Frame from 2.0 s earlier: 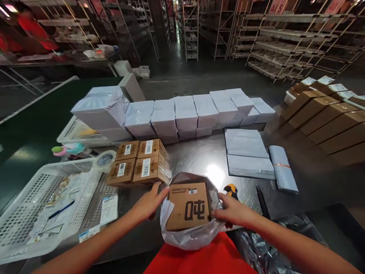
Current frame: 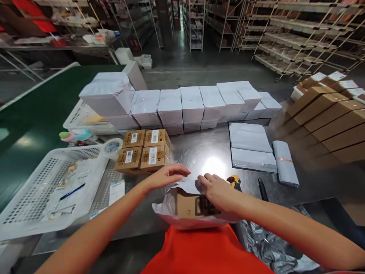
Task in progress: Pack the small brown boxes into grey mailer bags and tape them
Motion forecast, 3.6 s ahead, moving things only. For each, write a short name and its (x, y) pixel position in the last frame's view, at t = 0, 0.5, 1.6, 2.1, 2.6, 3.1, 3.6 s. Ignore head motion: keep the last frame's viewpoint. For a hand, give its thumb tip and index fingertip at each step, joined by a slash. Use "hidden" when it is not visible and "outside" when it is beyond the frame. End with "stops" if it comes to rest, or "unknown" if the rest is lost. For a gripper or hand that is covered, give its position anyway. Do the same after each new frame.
brown printed cardboard box: (193, 205) (188, 206) hidden (204, 201) (201, 205) (201, 199) hidden
grey mailer bag: (191, 213) (190, 209) (192, 209) (197, 207) (195, 211) (197, 207) (196, 203)
left hand: (184, 179)/(191, 177) (172, 212)/(180, 201) (173, 200)/(167, 199) (165, 200)/(166, 200) (163, 203)/(164, 198) (162, 206)/(157, 211) (157, 200)/(156, 205)
right hand: (208, 198)/(206, 194) (206, 215)/(194, 195) (165, 203)/(167, 200) unknown

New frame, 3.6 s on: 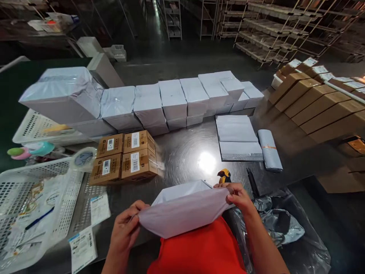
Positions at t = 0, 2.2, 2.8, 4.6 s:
grey mailer bag: (184, 209) (188, 176) (188, 176) (186, 169)
yellow and black tape dispenser: (225, 178) (225, 178) (237, 182) (217, 168)
left hand: (138, 215)/(139, 219) (191, 155)/(187, 146) (193, 152)/(193, 148) (202, 195)/(201, 190)

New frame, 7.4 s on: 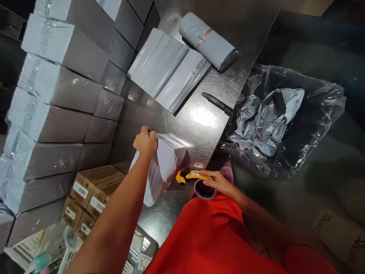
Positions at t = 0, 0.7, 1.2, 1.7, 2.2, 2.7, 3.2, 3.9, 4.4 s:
grey mailer bag: (160, 166) (158, 165) (133, 165) (123, 157) (127, 161) (115, 173) (127, 170) (124, 173) (133, 157)
yellow and black tape dispenser: (197, 183) (207, 163) (186, 128) (147, 128) (189, 151) (171, 150) (198, 166) (182, 167) (202, 179)
left hand: (151, 133)/(150, 131) (153, 134)/(155, 135) (84, 164)/(91, 160) (138, 152)/(120, 132) (137, 147)/(123, 140) (139, 193)/(148, 164) (134, 154)/(133, 149) (139, 193)/(145, 173) (129, 139)/(124, 135)
right hand: (201, 182)/(195, 173) (209, 160)/(202, 156) (191, 124)/(190, 120) (146, 121)/(147, 122) (188, 146)/(184, 141) (175, 144)/(173, 140) (198, 162)/(193, 155) (185, 161)/(181, 154) (207, 179)/(203, 169)

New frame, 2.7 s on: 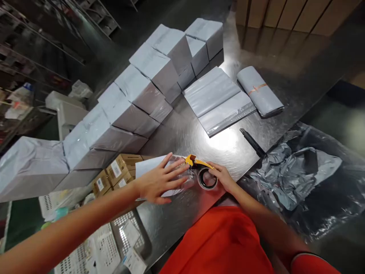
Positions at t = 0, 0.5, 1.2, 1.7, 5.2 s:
grey mailer bag: (161, 177) (165, 176) (163, 176) (170, 164) (50, 141)
yellow and black tape dispenser: (202, 171) (221, 196) (206, 191) (221, 209) (229, 152)
left hand: (173, 202)/(186, 179) (179, 167)/(175, 160) (172, 201)/(179, 185) (179, 154)/(174, 147) (107, 214)/(111, 211)
right hand: (208, 169)/(205, 162) (223, 193)/(217, 182) (211, 186)/(207, 177) (227, 212)/(222, 199) (221, 159)/(224, 150)

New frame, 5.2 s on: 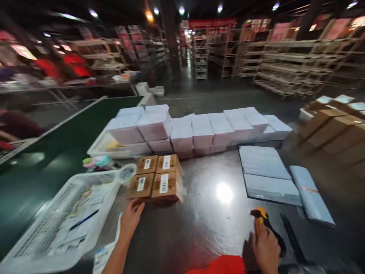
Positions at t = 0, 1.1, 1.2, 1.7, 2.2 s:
brown cardboard box with barcode label: (167, 186) (191, 211) (197, 219) (209, 234) (209, 234)
brown cardboard box with barcode label: (141, 187) (142, 197) (136, 204) (198, 231) (215, 236)
left hand: (143, 200)/(140, 198) (147, 199)/(129, 192) (141, 207)/(121, 194) (204, 258)/(209, 220) (233, 266)/(225, 209)
right hand: (254, 229)/(257, 221) (185, 232)/(191, 197) (194, 230)/(204, 201) (233, 220)/(224, 219) (239, 230)/(222, 217)

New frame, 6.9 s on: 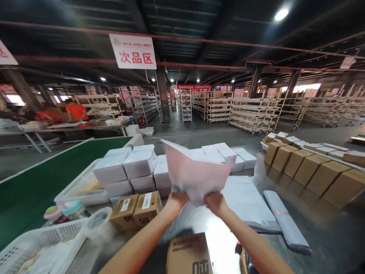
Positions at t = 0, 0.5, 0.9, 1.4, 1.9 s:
grey mailer bag: (197, 172) (199, 131) (185, 170) (180, 208) (183, 235)
right hand: (212, 209)/(212, 212) (200, 189)/(196, 189) (201, 172)/(197, 166) (201, 223)/(198, 224) (211, 268)/outside

